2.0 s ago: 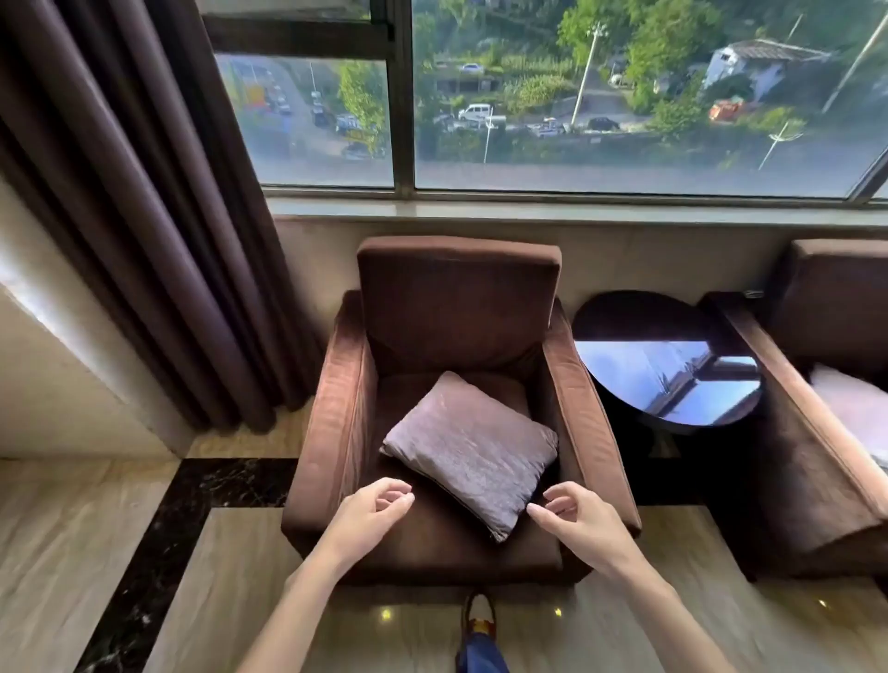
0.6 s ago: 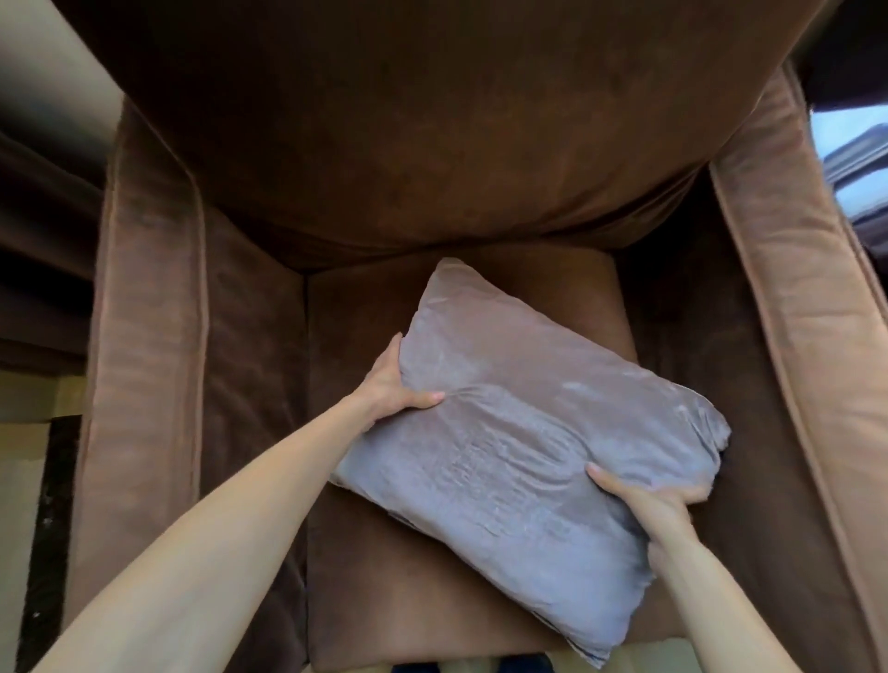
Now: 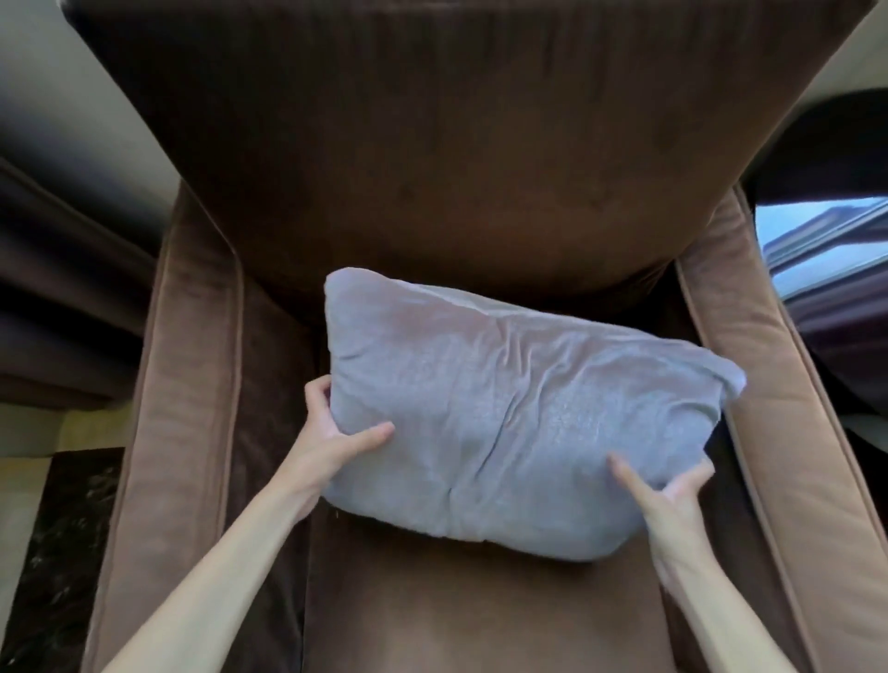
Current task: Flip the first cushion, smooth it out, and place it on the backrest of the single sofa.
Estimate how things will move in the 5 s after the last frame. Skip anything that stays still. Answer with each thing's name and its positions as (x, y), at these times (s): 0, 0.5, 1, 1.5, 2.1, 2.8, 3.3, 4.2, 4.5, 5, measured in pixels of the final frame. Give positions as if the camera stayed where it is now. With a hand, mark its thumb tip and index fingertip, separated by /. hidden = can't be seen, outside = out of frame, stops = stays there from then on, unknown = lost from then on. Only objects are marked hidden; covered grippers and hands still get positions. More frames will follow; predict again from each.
wrinkled grey-mauve velvet cushion: (513, 423) (459, 319) (465, 319) (452, 325) (436, 311) (435, 304) (454, 305) (465, 316) (471, 318) (496, 298)
left hand: (397, 430)/(345, 374) (318, 296)/(287, 284) (278, 257)/(284, 254) (304, 366)/(317, 373) (313, 373)/(352, 400) (303, 263)/(296, 250) (277, 249)/(273, 242) (620, 214)/(618, 222) (642, 240)/(628, 230) (383, 276)/(378, 254)
right hand: (615, 462)/(674, 430) (596, 278)/(645, 265) (656, 248)/(654, 238) (381, 265)/(382, 248) (277, 243)/(275, 246) (537, 258)/(547, 242) (620, 235)/(623, 228) (586, 403)/(582, 383) (591, 398)/(591, 389) (615, 231)/(614, 216)

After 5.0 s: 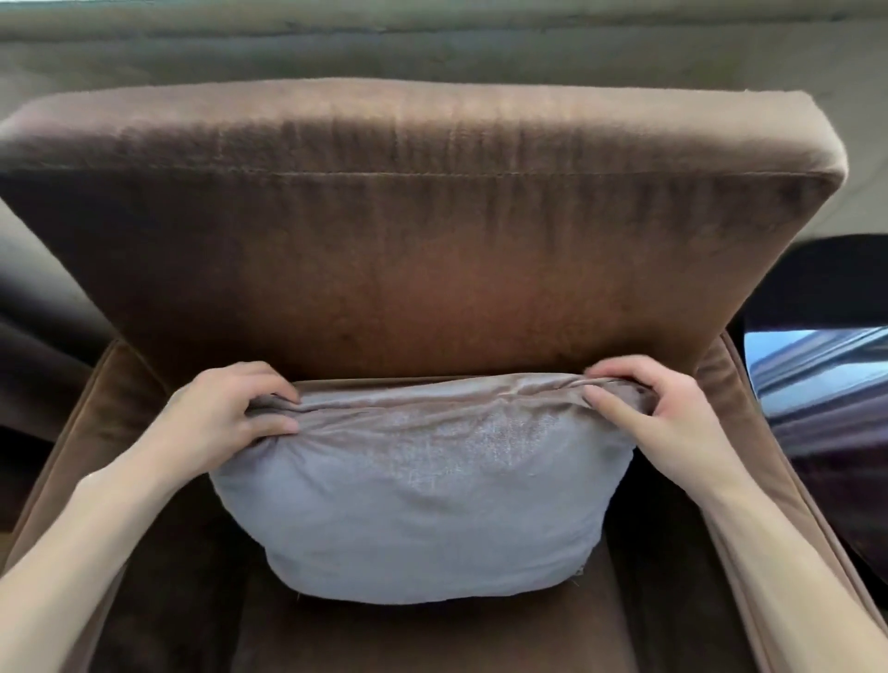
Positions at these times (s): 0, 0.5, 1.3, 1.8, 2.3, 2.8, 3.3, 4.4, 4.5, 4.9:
wrinkled grey-mauve velvet cushion: (433, 486) (427, 488) (432, 474) (425, 473) (435, 474) (434, 466) (438, 469) (417, 485) stops
left hand: (313, 434)/(306, 411) (296, 415)/(298, 399) (315, 452)/(317, 403) (402, 515)/(398, 460) (322, 516)/(324, 460) (396, 540)/(394, 477) (300, 566)/(328, 512) (225, 423)/(218, 388) (226, 414)/(225, 394) (207, 406)/(195, 407)
right hand: (584, 394)/(582, 376) (584, 406)/(577, 389) (521, 461)/(534, 406) (418, 506)/(420, 453) (520, 515)/(534, 450) (437, 536)/(435, 478) (539, 565)/(532, 499) (607, 397)/(613, 399) (594, 396)/(610, 376) (631, 401)/(635, 400)

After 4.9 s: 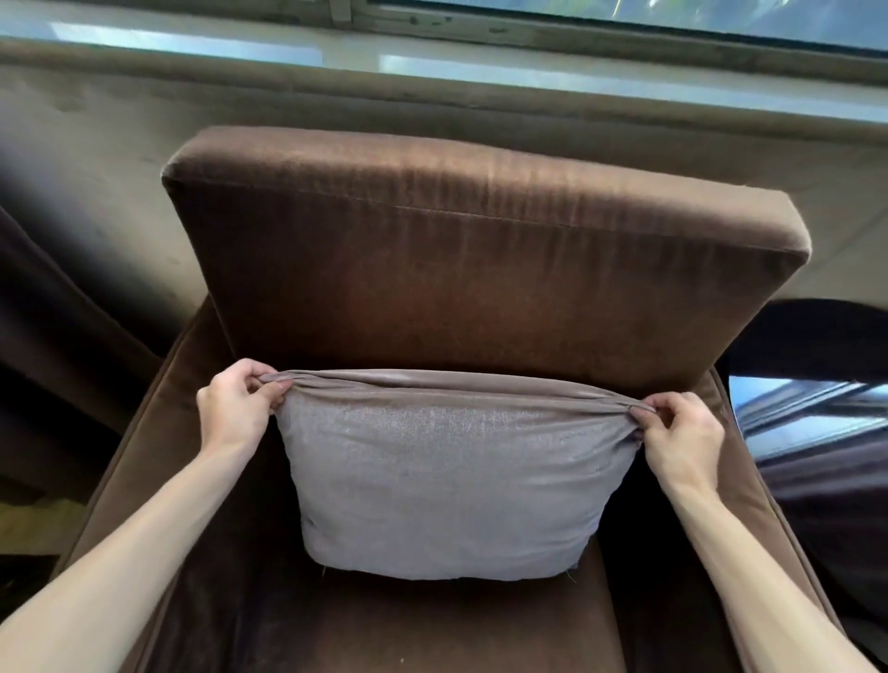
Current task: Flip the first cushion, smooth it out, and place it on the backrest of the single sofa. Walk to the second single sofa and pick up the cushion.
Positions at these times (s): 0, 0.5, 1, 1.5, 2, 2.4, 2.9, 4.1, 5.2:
wrinkled grey-mauve velvet cushion: (451, 472) (447, 498) (434, 568) (434, 568) (434, 568) (434, 568) hidden hidden hidden
left hand: (287, 385)/(279, 385) (264, 394)/(267, 370) unknown
right hand: (638, 413)/(641, 412) (650, 432)/(658, 416) unknown

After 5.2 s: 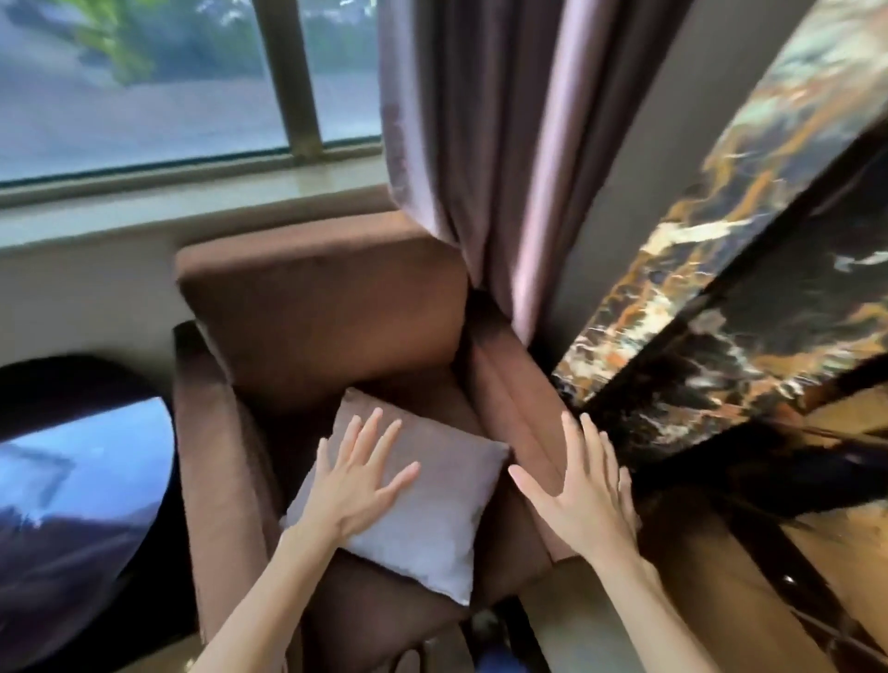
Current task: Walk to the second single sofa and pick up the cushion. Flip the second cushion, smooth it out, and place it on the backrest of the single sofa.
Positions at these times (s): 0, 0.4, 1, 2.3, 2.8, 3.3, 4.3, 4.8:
smooth grey-mauve velvet cushion: (402, 493) (402, 493) (409, 486) (370, 386) (370, 381) (364, 386) (377, 382) (366, 384)
left hand: (412, 465)/(396, 414) (379, 460)/(348, 456) (364, 444)/(340, 436) (276, 381)/(258, 375) (253, 374)/(256, 373) (270, 422)/(281, 428) (273, 437)/(296, 435) (303, 379)/(298, 366)
right hand: (520, 464)/(574, 410) (482, 472)/(518, 450) (457, 468)/(473, 484) (433, 358)/(445, 335) (458, 319)/(452, 319) (360, 345)/(362, 341) (273, 373)/(269, 368) (409, 353)/(409, 335)

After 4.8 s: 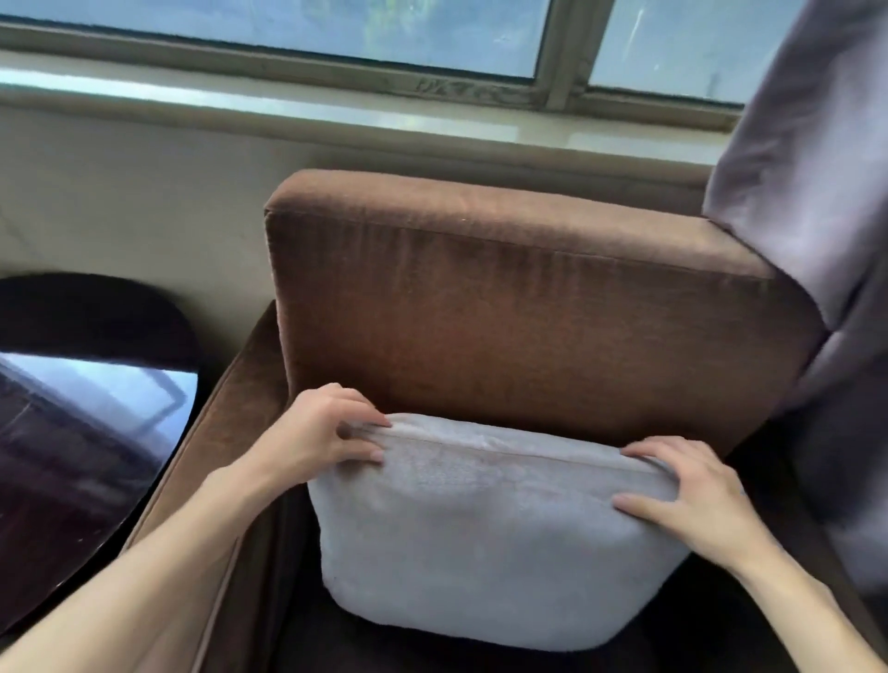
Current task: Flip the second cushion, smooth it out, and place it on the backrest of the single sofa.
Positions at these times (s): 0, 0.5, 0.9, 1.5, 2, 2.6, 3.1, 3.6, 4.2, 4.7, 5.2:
smooth grey-mauve velvet cushion: (493, 527) (514, 528) (478, 521) (491, 527) (526, 531) (504, 523) (503, 527) (499, 520) (506, 529) (506, 529) (503, 522)
left hand: (384, 463)/(386, 432) (398, 431)/(414, 430) (697, 550)/(682, 468) (671, 519)/(659, 439) (405, 451)/(412, 445) (500, 521)/(507, 472) (435, 521)/(449, 476) (420, 539)/(446, 498) (470, 486)/(496, 479) (391, 507)/(412, 481) (443, 533)/(455, 532)
right hand: (608, 504)/(620, 466) (693, 492)/(701, 473) (636, 653)/(622, 593) (647, 609)/(629, 594) (695, 459)/(699, 459) (520, 508)/(526, 461) (621, 535)/(636, 488) (564, 551)/(559, 502) (566, 478)/(517, 469) (710, 527)/(648, 528) (571, 539)/(539, 540)

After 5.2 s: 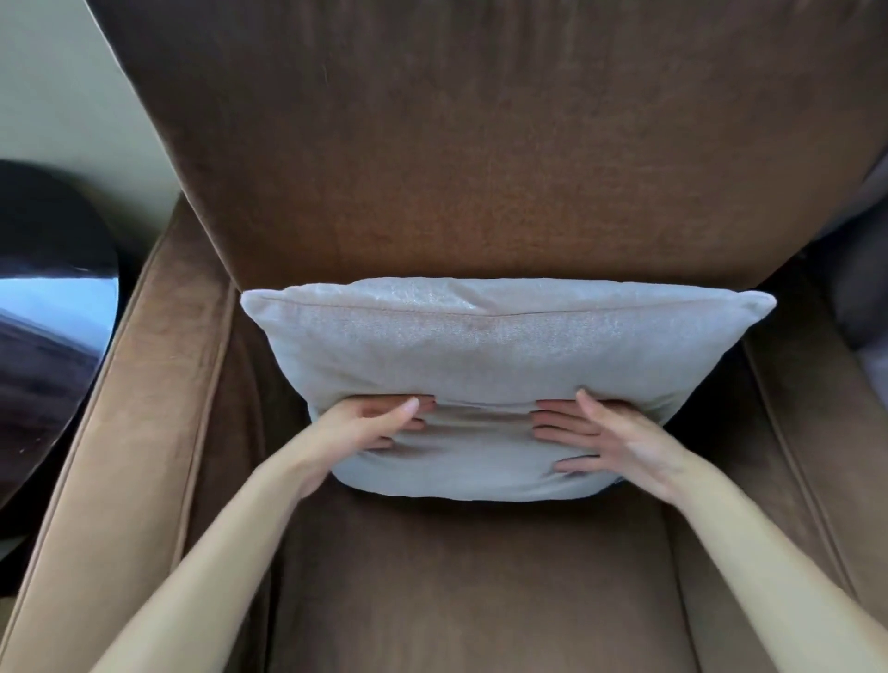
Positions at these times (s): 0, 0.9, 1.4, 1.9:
left hand: (422, 403)/(439, 402) (404, 501)/(428, 433) (430, 333)/(422, 282) (412, 314)/(401, 281)
right hand: (571, 395)/(536, 402) (579, 519)/(547, 450) (560, 331)/(567, 299) (547, 320)/(550, 296)

